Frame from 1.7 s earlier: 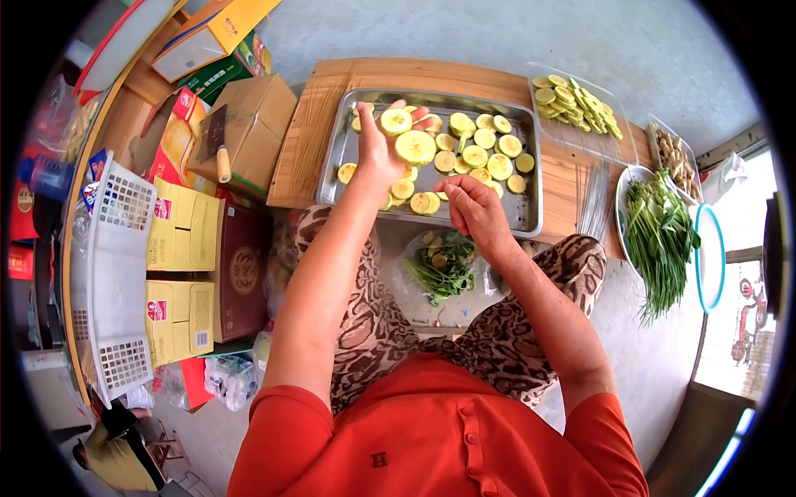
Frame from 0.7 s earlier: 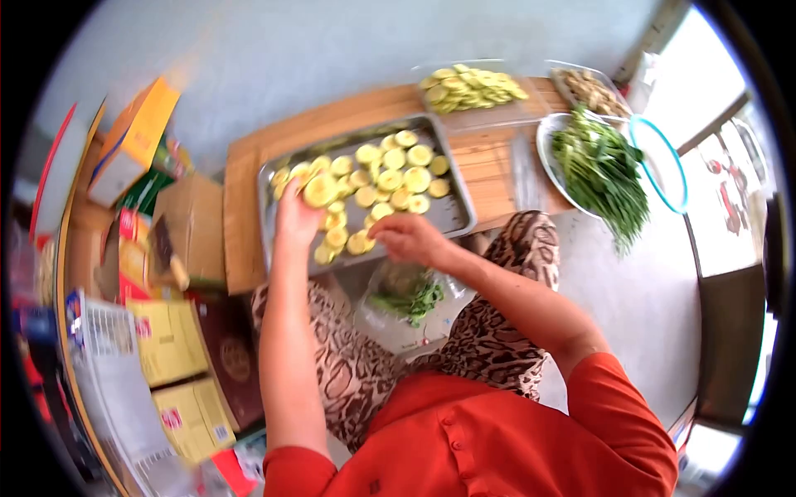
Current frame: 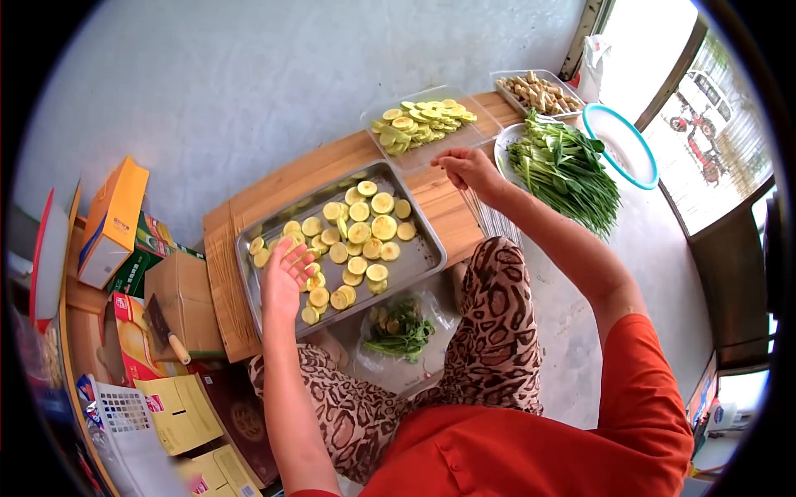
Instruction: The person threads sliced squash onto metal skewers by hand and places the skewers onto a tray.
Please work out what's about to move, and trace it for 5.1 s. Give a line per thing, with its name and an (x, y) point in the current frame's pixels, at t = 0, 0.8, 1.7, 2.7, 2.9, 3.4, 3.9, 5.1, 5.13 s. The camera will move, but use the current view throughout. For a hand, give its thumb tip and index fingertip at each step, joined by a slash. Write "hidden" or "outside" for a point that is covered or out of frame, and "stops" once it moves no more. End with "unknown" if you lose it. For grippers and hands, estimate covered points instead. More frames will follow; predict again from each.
thin metal skewer: hidden hidden (494, 194) (338, 304) (317, 273) (334, 234) (368, 188) (308, 275) (307, 275)
large pale squash slice: (359, 232) (359, 232) (359, 232) (359, 232) (359, 232) (359, 232) (360, 232) (268, 241) (268, 241)
left hand: (278, 248)/(292, 242) (291, 241)/(305, 237) (295, 246)/(308, 241) (285, 256)/(299, 254) (290, 255)/(305, 253) (329, 270)/(327, 266) (361, 239)/(359, 223) (257, 244)/(275, 231) (257, 244)/(274, 231)
right hand: (440, 159)/(432, 165) (478, 149)/(480, 150) (498, 207)/(500, 212) (374, 336)/(373, 335) (345, 290)/(343, 293) (366, 237)/(363, 244) (384, 203)/(380, 209) (344, 286)/(337, 294) (344, 287)/(337, 295)

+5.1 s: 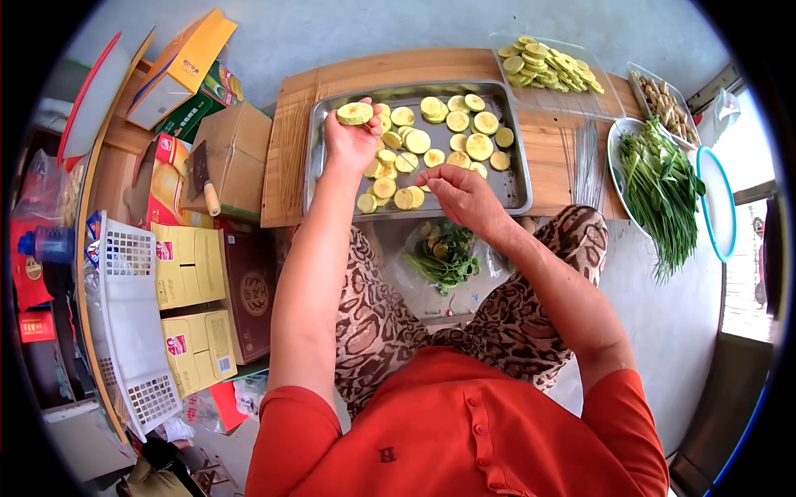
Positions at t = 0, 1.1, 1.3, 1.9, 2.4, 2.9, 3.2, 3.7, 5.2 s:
thin metal skewer: (396, 155) (391, 151) (389, 152) (390, 150) (392, 148) (397, 144) (397, 142) (407, 116) (448, 106)
large pale squash slice: (354, 113) (354, 112) (354, 112) (355, 112) (362, 109) (378, 113) (379, 113) (415, 121) (456, 115)
left hand: (343, 109)/(368, 102) (336, 108)/(366, 100) (336, 109)/(364, 99) (339, 107)/(365, 98) (347, 105)/(374, 97) (360, 105)/(390, 102) (360, 104)/(391, 101) (383, 106)/(422, 105) (412, 150)/(413, 132)
right hand: (432, 184)/(420, 189) (431, 182)/(417, 189) (430, 182)/(416, 188) (428, 182)/(417, 188) (425, 178)/(413, 184) (424, 170)/(411, 174) (422, 168)/(411, 172) (433, 146)/(420, 151) (476, 142)/(462, 147)

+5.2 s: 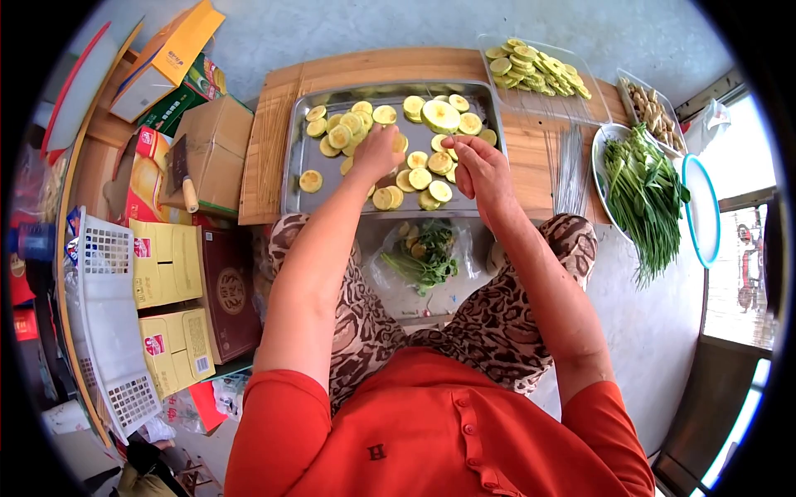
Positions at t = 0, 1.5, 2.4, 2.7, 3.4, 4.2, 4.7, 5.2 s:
thin metal skewer: (433, 106) hidden hidden (383, 134) (387, 127) (375, 131) (375, 130) (348, 135)
large pale squash slice: (440, 116) hidden hidden (395, 146) (394, 135) (381, 139) (382, 139) (338, 124)
small pale squash slice: (398, 143) hidden (353, 102) (356, 103) (371, 106) (359, 111) (359, 109) (308, 104)

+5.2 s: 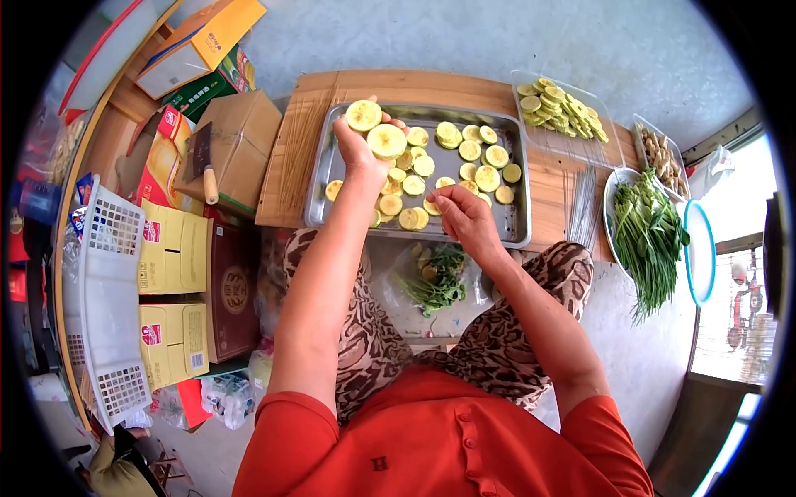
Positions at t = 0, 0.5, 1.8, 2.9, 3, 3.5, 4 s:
thin metal skewer: (396, 153) (505, 112) hidden hidden hidden hidden hidden
thin metal skewer: hidden hidden hidden hidden hidden (592, 213) (608, 192)
large pale squash slice: (386, 140) (500, 102) hidden hidden hidden hidden hidden
small pale squash slice: (363, 116) (484, 79) hidden hidden hidden hidden hidden
left hand: (357, 113)/(380, 99) (371, 108)/(388, 108) (418, 117)/(431, 121) (407, 122)/(419, 126) (404, 124)/(417, 128) (399, 130)/(411, 134) (393, 131)/(405, 133)
right hand: (440, 196)/(431, 201) (540, 155)/(527, 159) (592, 222)/(593, 225) (597, 238)/(597, 241) (597, 237)/(596, 240) (590, 231)/(586, 235) (613, 207)/(609, 208)

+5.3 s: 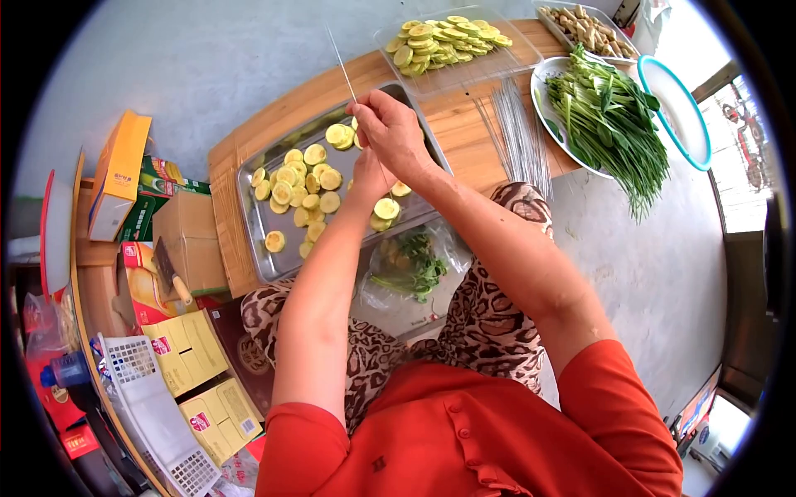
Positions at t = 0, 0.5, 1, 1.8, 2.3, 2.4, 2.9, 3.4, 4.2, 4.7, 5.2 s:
thin metal skewer: (345, 72) (265, 211) (264, 239) (265, 238) (264, 238) (263, 239) (265, 239) (264, 235) (268, 226) (255, 203) (260, 190)
large yellow squash slice: hidden (236, 187) (232, 204) (234, 204) (235, 202) (234, 202) (235, 204) (235, 205) (247, 202) (269, 201) (270, 194)
left hand: (400, 150)/(387, 127) (220, 192)/(237, 172) (216, 207)/(234, 188) (217, 204)/(238, 186) (217, 203)/(239, 185) (218, 203)/(239, 186) (216, 203)/(240, 186) (214, 204)/(240, 187) (224, 198)/(255, 186) (241, 195)/(275, 186) (229, 194)/(269, 169)
right hand: (357, 107)/(353, 113) (315, 217)/(307, 220) (313, 263)/(307, 262) (314, 263)/(306, 263) (312, 264)/(305, 264) (312, 264)/(305, 264) (310, 259)/(303, 260) (312, 261)/(304, 261) (303, 248)/(296, 249) (295, 229)/(288, 232) (305, 219)/(298, 219)

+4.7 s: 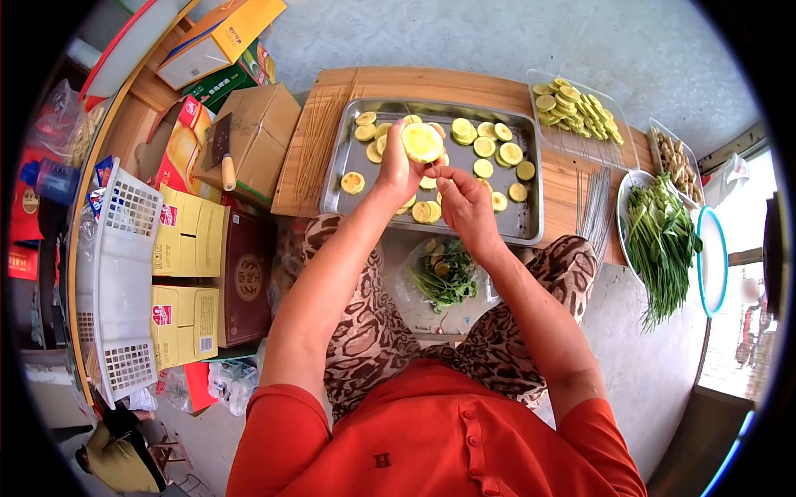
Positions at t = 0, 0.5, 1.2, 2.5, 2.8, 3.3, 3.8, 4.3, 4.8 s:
thin metal skewer: (417, 134) (434, 128) (517, 122) (419, 162) (409, 165) stops
large yellow squash slice: (422, 142) (439, 137) (520, 132) (429, 177) (421, 179) (415, 179) stops
small yellow squash slice: (364, 132) (364, 132) (376, 121) (385, 122) (376, 125) (375, 125) (377, 125) (378, 126) (385, 126)
left hand: (401, 118)/(438, 134) (387, 111)/(432, 117) (380, 128)/(381, 127) (370, 108)/(399, 110) (365, 115)/(392, 112) (366, 115)/(390, 114) (364, 114)/(391, 113) (367, 115)/(393, 114) (376, 117)/(398, 114)
right hand: (442, 180)/(428, 179) (459, 178)/(449, 174) (529, 166)/(516, 164) (455, 212)/(444, 212) (446, 215)/(436, 214) (442, 211)/(430, 212) stops

